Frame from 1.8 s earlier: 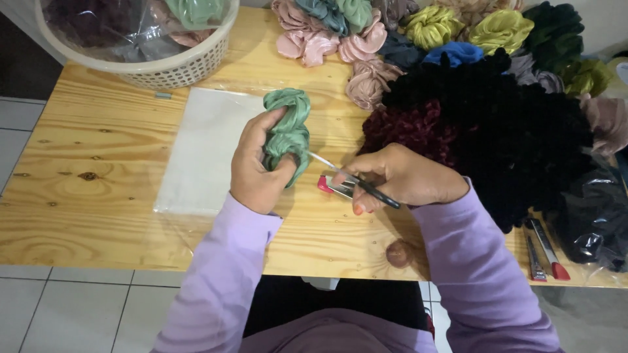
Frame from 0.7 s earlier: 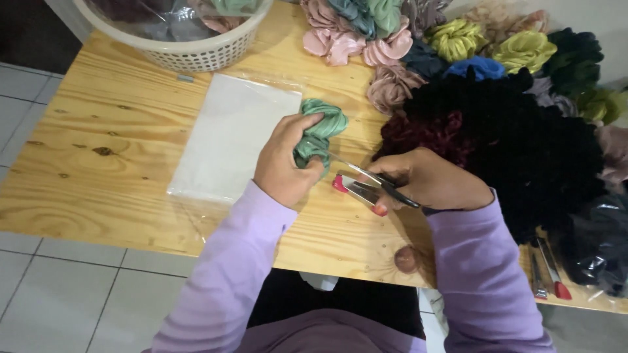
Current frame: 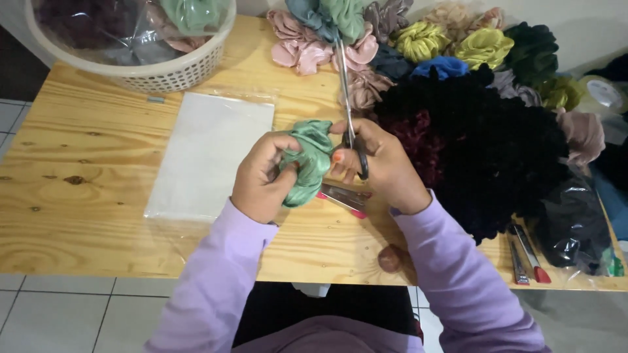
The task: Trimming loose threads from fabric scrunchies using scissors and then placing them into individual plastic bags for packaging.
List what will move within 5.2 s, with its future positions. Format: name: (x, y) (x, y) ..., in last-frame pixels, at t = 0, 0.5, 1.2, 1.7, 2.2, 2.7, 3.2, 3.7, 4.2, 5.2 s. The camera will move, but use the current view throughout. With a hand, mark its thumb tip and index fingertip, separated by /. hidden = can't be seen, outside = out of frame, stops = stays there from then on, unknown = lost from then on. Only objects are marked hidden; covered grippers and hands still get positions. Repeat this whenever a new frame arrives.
green satin scrunchie: (309, 160) (312, 165) (316, 174) (303, 168) (284, 150) (286, 150) (307, 170) (313, 176) (312, 175) (266, 139)
black-handled scissors: (350, 127) (349, 134) (355, 132) (339, 137) (342, 186) (344, 178) (347, 132) (349, 137) (347, 137) (332, 171)
left hand: (293, 162)/(300, 145) (296, 163)/(283, 167) (308, 165)/(312, 159) (301, 160)/(296, 148) (274, 148)/(271, 116) (277, 149)/(273, 120) (296, 163)/(302, 159) (304, 173)/(293, 160) (329, 194)/(310, 163) (253, 145)/(252, 118)
right hand: (331, 156)/(333, 128) (328, 156)/(336, 126) (331, 164)/(337, 130) (319, 175)/(324, 137) (347, 223)/(334, 201) (347, 218)/(334, 190) (328, 165)/(335, 126) (327, 162)/(334, 133) (322, 169)/(329, 137) (329, 207)/(316, 173)

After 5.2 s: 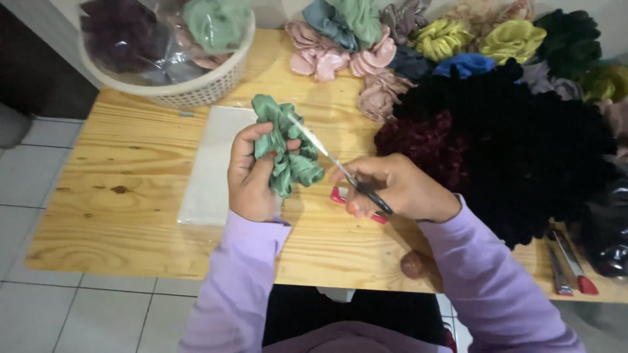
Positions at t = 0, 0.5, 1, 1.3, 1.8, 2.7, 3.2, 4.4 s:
green satin scrunchie: (285, 147) (284, 144) (283, 145) (280, 145) (295, 151) (340, 183) (298, 155) (293, 153)
black-handled scissors: (348, 176) (345, 186) (343, 186) (341, 187) (368, 179) (385, 135) (358, 184) (359, 183)
left hand: (272, 154)/(271, 128) (278, 161)/(266, 133) (279, 167)/(264, 123) (255, 159)/(264, 125) (285, 156)/(271, 124) (337, 187)/(341, 164) (286, 153)/(274, 125) (285, 152)/(273, 126)
right hand: (346, 212)/(334, 179) (348, 223)/(337, 199) (348, 225)/(337, 202) (344, 227)/(335, 204) (376, 233)/(360, 201) (363, 169)/(371, 137) (360, 226)/(345, 192) (360, 222)/(347, 195)

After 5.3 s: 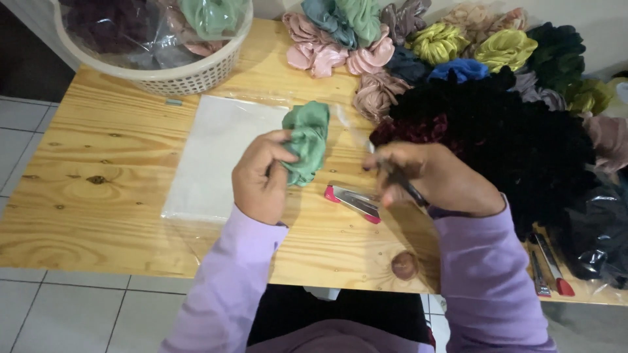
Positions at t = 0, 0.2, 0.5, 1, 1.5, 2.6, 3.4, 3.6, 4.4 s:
green satin scrunchie: (306, 142) (295, 148) (293, 156) (295, 167) (302, 177) (323, 196) (316, 177) (322, 184) (325, 184)
black-handled scissors: (380, 160) (367, 136) (353, 143) (356, 155) (358, 168) (377, 207) stops
clear plastic bag: (216, 159) (216, 159) (216, 159) (216, 159) (216, 159) (216, 159) (216, 159) (216, 159) (221, 180)
left hand: (278, 151)/(292, 163) (267, 140)/(266, 147) (270, 146)/(264, 146) (277, 149)/(273, 141) (287, 148)/(283, 139) (297, 162)/(278, 125) (282, 166)/(280, 137) (276, 173)/(260, 130) (225, 278)/(232, 233)
right hand: (378, 203)/(368, 169) (377, 177)/(373, 127) (363, 178)/(367, 139) (364, 172)/(368, 152) (360, 173)/(364, 160) (320, 152)/(319, 126) (313, 190)/(310, 114) (319, 195)/(313, 139) (343, 179)/(337, 143)

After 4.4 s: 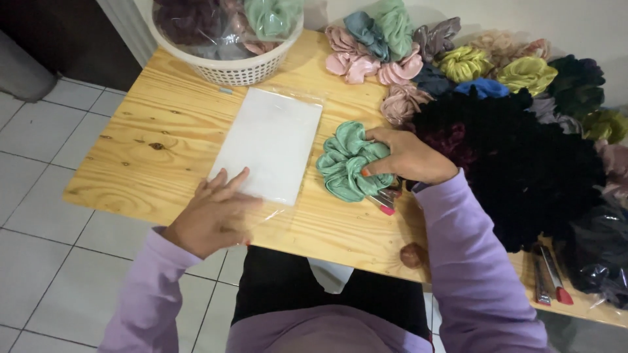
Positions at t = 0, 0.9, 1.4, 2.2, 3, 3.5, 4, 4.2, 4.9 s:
green satin scrunchie: (352, 162) (353, 159) (343, 174) (343, 174) (343, 174) (343, 174) (343, 174) (343, 174) (349, 170)
clear plastic bag: (267, 149) (254, 177) (316, 206) (286, 185) (310, 202) (331, 228) (337, 209) (325, 215) (288, 185)
left hand: (252, 241)/(262, 204) (193, 127)/(188, 136) (303, 164)/(298, 133) (204, 133)/(211, 133) (274, 186)/(273, 204) (305, 269)/(326, 181) (306, 231)/(284, 207) (313, 245)/(316, 184) (279, 191)/(285, 172)
right hand: (365, 168)/(363, 138) (364, 168)/(363, 132) (337, 175)/(333, 166) (361, 156)/(360, 152) (329, 187)/(337, 174) (322, 193)/(311, 190) (337, 175)/(324, 159) (328, 177)/(314, 164) (346, 171)/(356, 128)

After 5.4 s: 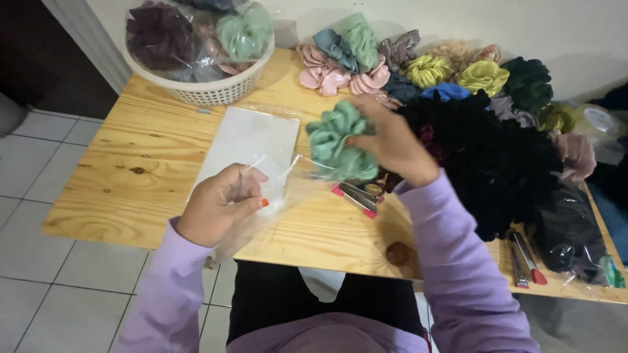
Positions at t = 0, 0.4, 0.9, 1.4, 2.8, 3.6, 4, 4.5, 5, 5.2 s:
green satin scrunchie: (341, 142) (363, 158) (341, 197) (334, 195) (319, 208) (333, 274) (318, 309) (324, 265) (339, 287) (334, 276)
clear plastic bag: (272, 201) (279, 201) (282, 213) (292, 209) (319, 210) (333, 234) (323, 250) (331, 223) (341, 256) (335, 252)
left hand: (262, 203)/(264, 181) (276, 208)/(270, 194) (287, 211)/(289, 193) (306, 207)/(298, 182) (324, 198)/(327, 167) (264, 193)/(301, 162) (271, 246)/(302, 191) (303, 239)/(308, 205) (329, 254)/(327, 232) (308, 239)/(300, 234)
right hand: (345, 144)/(341, 106) (364, 153)/(349, 121) (334, 204)/(316, 158) (318, 195)/(301, 156) (328, 205)/(313, 190) (359, 205)/(363, 192) (339, 234)/(347, 226) (393, 194)/(392, 193) (371, 238)/(361, 231) (373, 238)/(359, 222)

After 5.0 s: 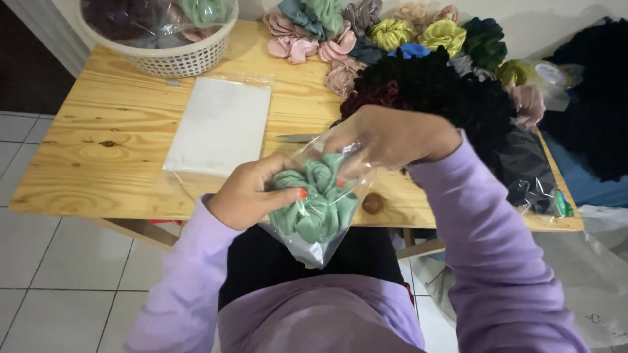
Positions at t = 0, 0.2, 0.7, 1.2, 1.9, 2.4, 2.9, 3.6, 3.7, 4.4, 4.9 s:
green satin scrunchie: (313, 198) (309, 192) (310, 187) (299, 186) (292, 188) (305, 215) (303, 193) (297, 182) (292, 184) (309, 214) (310, 204)
clear plastic bag: (318, 194) (313, 193) (323, 182) (312, 186) (306, 184) (316, 212) (295, 182) (302, 161) (303, 164) (318, 204) (312, 186)
left hand: (308, 196)/(304, 177) (286, 185)/(278, 182) (255, 207)/(283, 156) (299, 208)/(299, 185) (275, 200)/(272, 181) (287, 206)/(302, 183) (284, 206)/(270, 162) (280, 204)/(272, 171) (275, 206)/(274, 177) (291, 223)/(299, 186) (301, 185)/(305, 173)
right hand: (344, 170)/(335, 167) (346, 172)/(333, 162) (333, 179)/(317, 161) (299, 174)/(298, 155) (327, 185)/(320, 166) (334, 200)/(323, 170) (304, 153)/(306, 138) (313, 150)/(313, 96) (346, 114)/(339, 89) (333, 184)/(310, 176) (335, 125)/(318, 110)

